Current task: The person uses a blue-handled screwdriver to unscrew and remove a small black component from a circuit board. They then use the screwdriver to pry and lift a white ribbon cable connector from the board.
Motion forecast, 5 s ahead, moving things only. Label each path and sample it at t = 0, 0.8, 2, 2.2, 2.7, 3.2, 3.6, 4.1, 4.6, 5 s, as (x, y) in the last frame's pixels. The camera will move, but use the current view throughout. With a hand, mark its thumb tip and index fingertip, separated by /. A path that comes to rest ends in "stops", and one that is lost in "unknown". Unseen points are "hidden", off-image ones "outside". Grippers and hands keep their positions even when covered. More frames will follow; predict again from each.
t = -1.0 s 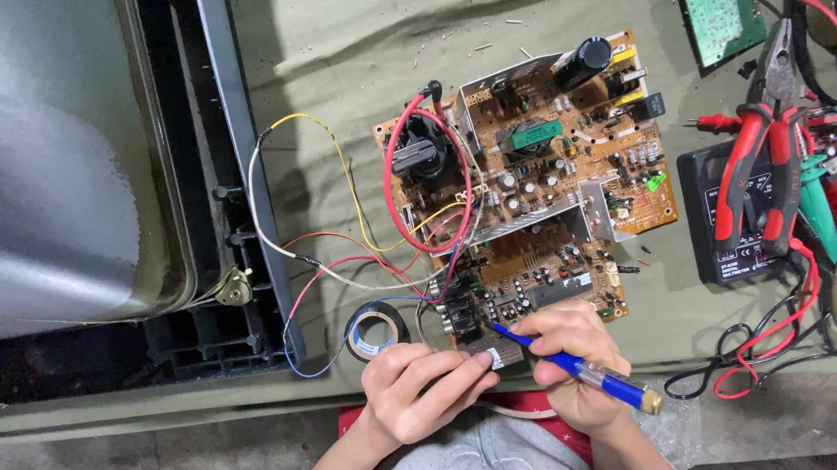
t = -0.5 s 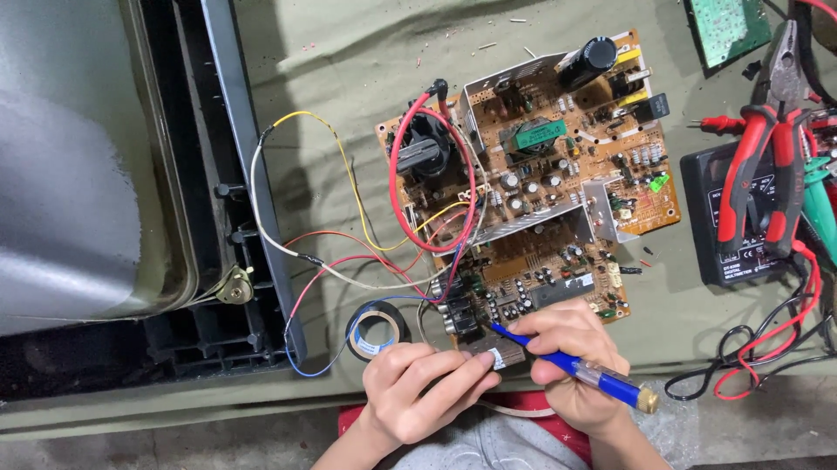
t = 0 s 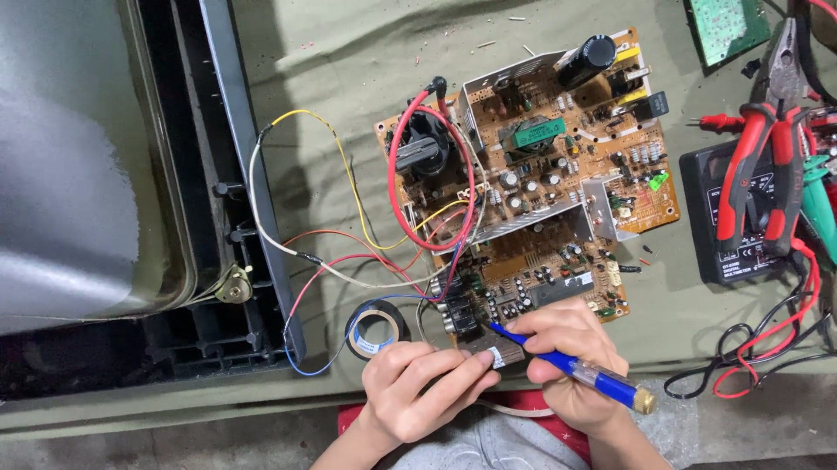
blue-handled screwdriver: (570, 366) (547, 399) (576, 398) (573, 400) (515, 386) (492, 397) (485, 393) (488, 389) (484, 388) (488, 379)
left hand: (492, 370)/(485, 358) (486, 373)/(478, 357) (457, 404)/(459, 380) (437, 411)/(442, 389) (418, 417)/(423, 396) (401, 426)/(411, 405) (395, 427)/(405, 407) stops
right hand: (532, 371)/(534, 346) (519, 402)/(523, 370) (545, 406)/(538, 373) (537, 407)/(533, 374) (470, 379)/(478, 360) (447, 377)/(459, 367) (442, 370)/(452, 362) (445, 370)/(455, 361) (441, 368)/(454, 366) (445, 356)/(453, 360)

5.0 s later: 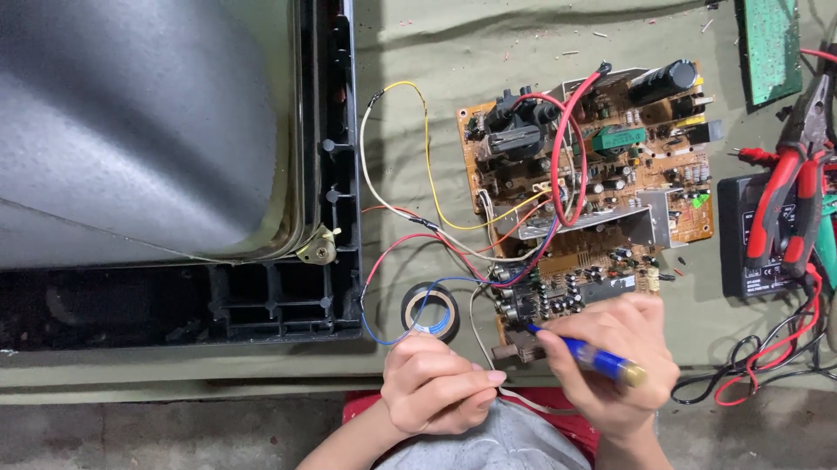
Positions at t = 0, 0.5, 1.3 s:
right hand: (539, 330)/(543, 334) (536, 343)/(542, 335) (545, 357)/(546, 337)

